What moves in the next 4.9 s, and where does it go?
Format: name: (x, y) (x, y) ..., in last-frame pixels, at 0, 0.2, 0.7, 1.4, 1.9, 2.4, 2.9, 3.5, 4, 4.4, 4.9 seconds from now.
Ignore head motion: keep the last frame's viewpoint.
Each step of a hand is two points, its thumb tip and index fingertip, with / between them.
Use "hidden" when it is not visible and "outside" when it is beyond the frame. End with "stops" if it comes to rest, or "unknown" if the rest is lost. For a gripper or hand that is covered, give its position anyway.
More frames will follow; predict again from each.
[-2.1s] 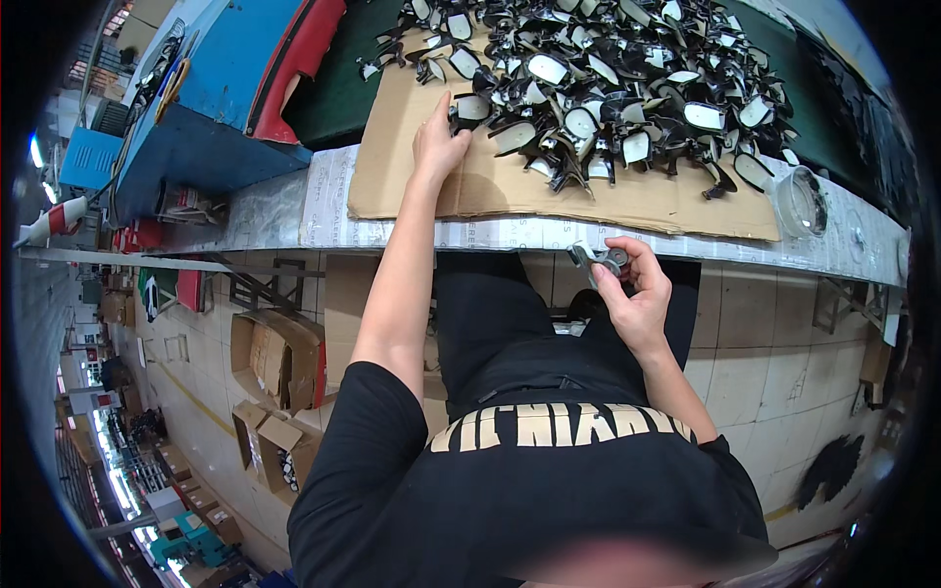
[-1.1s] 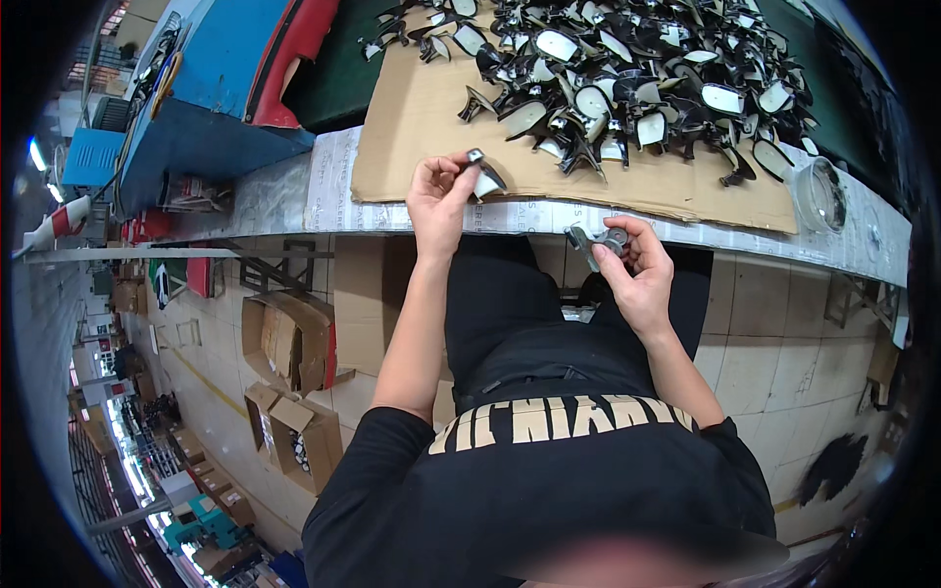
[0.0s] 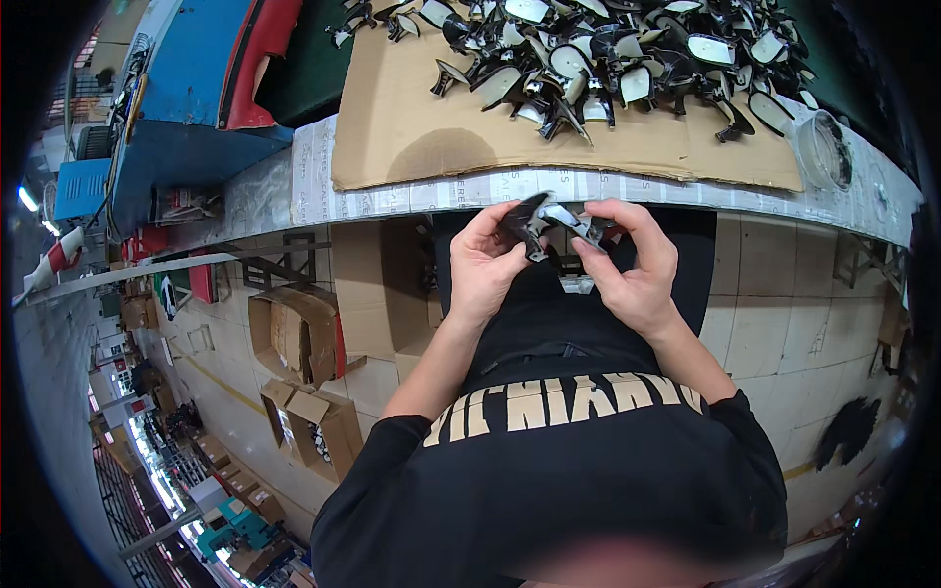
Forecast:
small gray metal tool: (578, 226) (570, 228) (580, 239) (592, 216) (602, 202) (602, 201) (601, 210) (555, 201) (538, 216) (560, 221) (579, 192)
black and white shoe heel: (526, 223) (532, 220) (525, 217) (531, 221) (529, 220) (389, 251) hidden hidden hidden hidden hidden
black and white shoe heel: (448, 76) (448, 76) (448, 76) (448, 76) (448, 76) (448, 76) (448, 76) (481, 171) (514, 203) (508, 207) (517, 228)
left hand: (538, 242)/(523, 202) (540, 244)/(522, 205) (529, 242)/(513, 201) (534, 253)/(522, 206) (528, 249)/(517, 200) (389, 267)/(378, 232) (432, 87)/(428, 58) (456, 171)/(463, 149) (489, 214)/(494, 181) (481, 218)/(486, 186) (493, 232)/(497, 203)
right hand: (583, 243)/(594, 209) (578, 247)/(587, 216) (581, 262)/(589, 219) (591, 232)/(605, 196) (601, 216)/(614, 186) (600, 209)/(612, 179) (600, 220)/(611, 188) (567, 219)/(576, 180) (555, 233)/(559, 198) (568, 245)/(572, 203) (582, 211)/(594, 172)

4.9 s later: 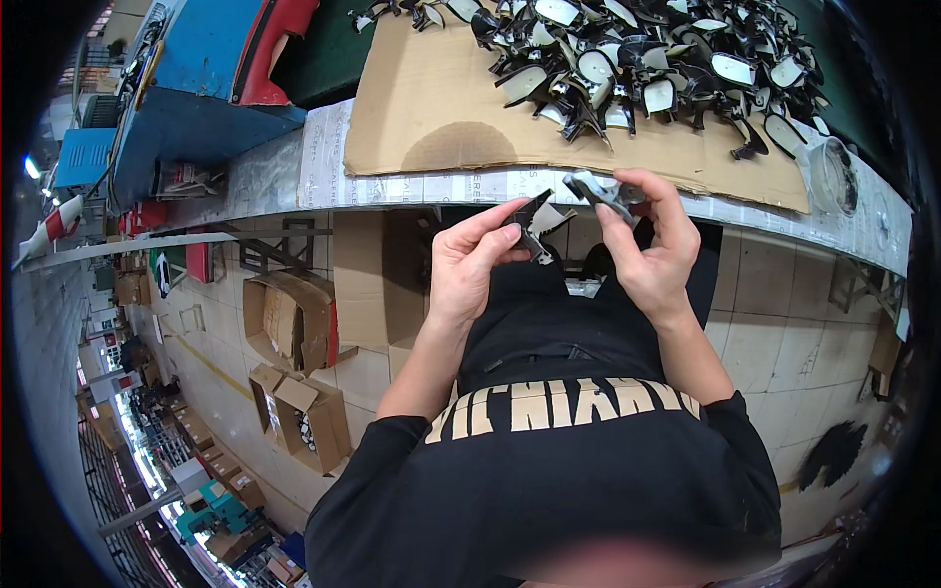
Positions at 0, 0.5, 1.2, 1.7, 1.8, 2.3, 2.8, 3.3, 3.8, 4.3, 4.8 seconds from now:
small gray metal tool: (601, 194) (601, 193) (627, 166) (641, 164) (642, 162) (643, 162) (643, 162) (646, 164) (641, 179) (569, 226) (553, 263)
black and white shoe heel: (537, 225) (528, 215) (405, 258) hidden hidden hidden hidden hidden hidden hidden hidden
black and white shoe heel: (522, 85) (522, 85) (522, 85) (531, 79) (530, 77) (482, 122) (453, 151) (460, 138) (521, 202) (513, 226) (526, 233)
left hand: (510, 228)/(516, 199) (494, 221)/(506, 192) (391, 220)/(389, 204) (525, 88)/(539, 66) (522, 85)/(533, 63) (470, 122)/(476, 112) (448, 155)/(448, 139) (481, 158)/(474, 137) (534, 227)/(525, 163) (531, 252)/(510, 194) (532, 254)/(514, 202)
right hand: (602, 213)/(617, 176) (602, 211)/(617, 181) (630, 169)/(639, 145) (652, 161)/(651, 140) (653, 158)/(651, 138) (653, 160)/(653, 140) (654, 159)/(653, 140) (656, 162)/(654, 139) (657, 181)/(655, 144) (588, 250)/(600, 208) (571, 284)/(575, 244)

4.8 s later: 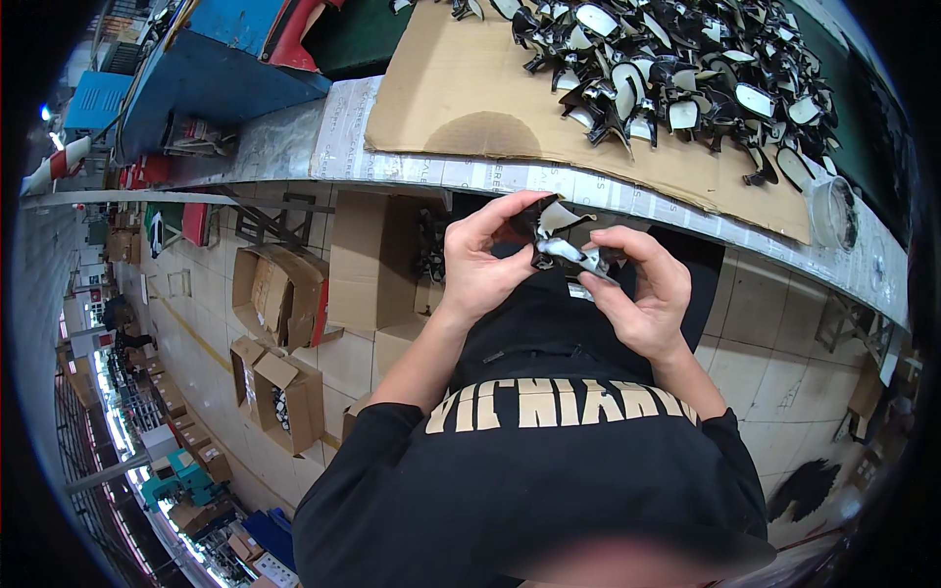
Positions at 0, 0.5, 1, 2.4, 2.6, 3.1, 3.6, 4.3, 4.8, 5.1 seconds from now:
small gray metal tool: (573, 256) (580, 240) (600, 242) (643, 187) (671, 172) (674, 169) (613, 192) (605, 225) (598, 201) (598, 227)
black and white shoe heel: (548, 225) (552, 239) (547, 234) (475, 214) (414, 230) hidden hidden hidden hidden hidden
black and white shoe heel: hidden hidden hidden hidden hidden (575, 93) (553, 183) (548, 208) (557, 228) (546, 221)
left hand: (550, 248)/(539, 194) (553, 264)/(554, 206) (547, 266)/(547, 206) (474, 240)/(464, 191) (399, 248)/(396, 202) (567, 106)/(557, 81) (530, 178)/(544, 154) (519, 211)/(532, 180) (530, 226)/(548, 197) (523, 223)/(541, 198)
right hand: (587, 279)/(598, 240) (591, 259)/(603, 223) (601, 256)/(619, 221) (643, 199)/(658, 169) (674, 175)/(682, 153) (683, 172)/(683, 155) (613, 209)/(631, 171) (607, 251)/(614, 210) (603, 218)/(615, 181) (601, 244)/(613, 207)

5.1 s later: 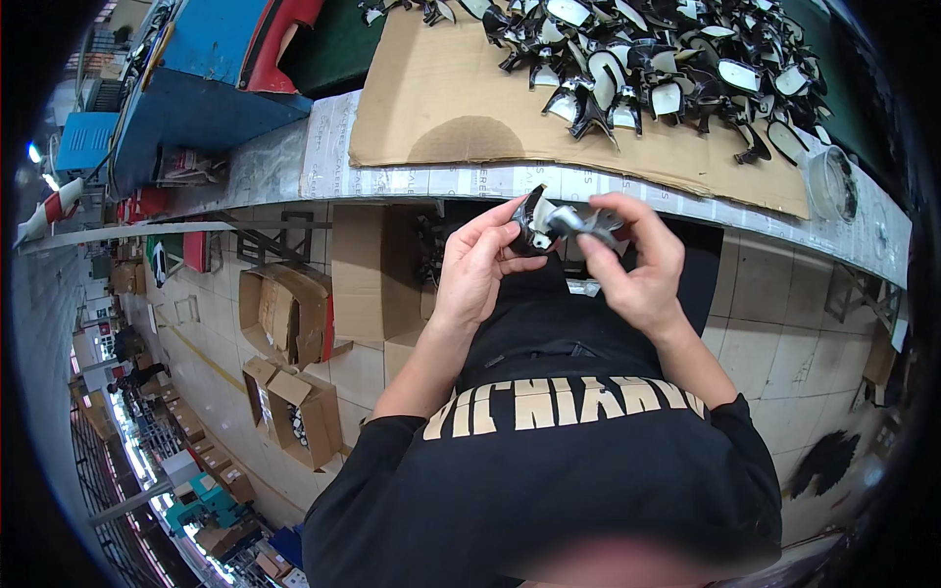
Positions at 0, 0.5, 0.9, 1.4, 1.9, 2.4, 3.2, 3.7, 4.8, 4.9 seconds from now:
small gray metal tool: (585, 223) (615, 197) (624, 185) (664, 162) (657, 163) (601, 197) (595, 228) (604, 182) (625, 182) (629, 182)
black and white shoe heel: (534, 222) (532, 224) (479, 221) hidden hidden hidden hidden hidden hidden hidden
black and white shoe heel: (591, 118) (591, 118) (591, 118) (591, 118) (534, 136) (551, 193) (544, 198) (556, 226) (498, 210) (484, 209)
left hand: (510, 226)/(527, 198) (498, 226)/(518, 203) (449, 226)/(465, 201) (541, 152)/(542, 124) (534, 135)/(532, 129) (531, 201)/(541, 175) (517, 207)/(523, 182) (530, 233)/(536, 206) (466, 217)/(480, 195) (451, 218)/(463, 196)
right hand: (590, 241)/(599, 202) (613, 211)/(626, 178) (626, 197)/(637, 166) (672, 162)/(672, 141) (668, 164)/(666, 141) (603, 214)/(613, 178) (596, 251)/(607, 205) (607, 201)/(620, 168) (623, 198)/(637, 167) (625, 196)/(638, 165)

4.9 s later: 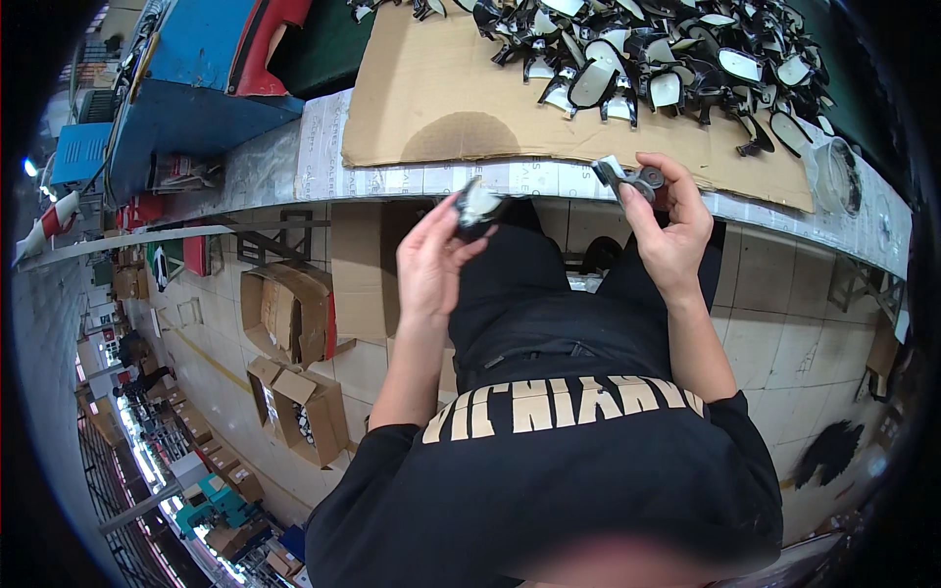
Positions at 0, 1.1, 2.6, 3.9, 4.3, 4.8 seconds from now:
small gray metal tool: (628, 178) (665, 137) (618, 176) (594, 184) (577, 225) (636, 160)
black and white shoe heel: (479, 209) (418, 250) hidden hidden hidden hidden
black and white shoe heel: (593, 82) (593, 82) (529, 169) (542, 228) (530, 222) (466, 217)
left hand: (446, 218)/(458, 195) (389, 207)/(390, 198) (542, 190)/(516, 134) (539, 256)/(540, 193) (535, 256)/(529, 192) (470, 246)/(456, 195)
right hand: (624, 193)/(638, 161) (672, 137)/(672, 119) (627, 185)/(631, 147) (599, 204)/(607, 165) (584, 237)/(589, 199) (637, 169)/(646, 137)

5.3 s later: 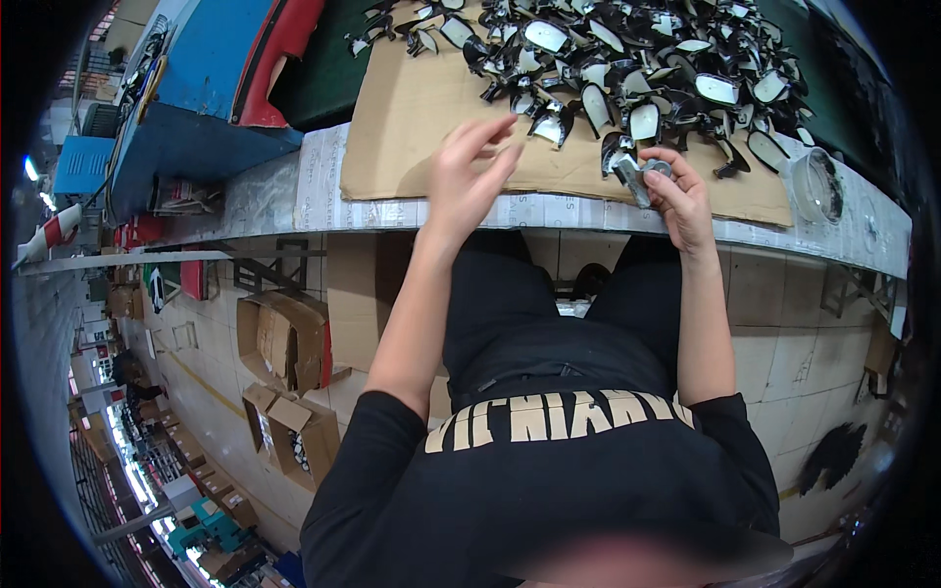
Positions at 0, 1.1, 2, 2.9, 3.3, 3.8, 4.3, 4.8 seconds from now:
small gray metal tool: (640, 176) (634, 176) (553, 240) (585, 222) (579, 227) (574, 221) (582, 212) (628, 183)
black and white shoe heel: (551, 125) (548, 159) (529, 226) (531, 245) (522, 243) (492, 247) (497, 247) hidden
left hand: (519, 153)/(513, 119) (539, 170)/(527, 136) (536, 247)/(519, 193) (529, 282)/(520, 222) (527, 275)/(516, 218) (500, 273)/(482, 225) (504, 276)/(489, 226) (413, 246)/(401, 206)
right hand: (648, 174)/(643, 154) (641, 174)/(636, 157) (567, 257)/(570, 222) (585, 240)/(595, 204) (584, 240)/(592, 207) (576, 236)/(581, 202) (581, 223)/(589, 193) (636, 183)/(635, 160)

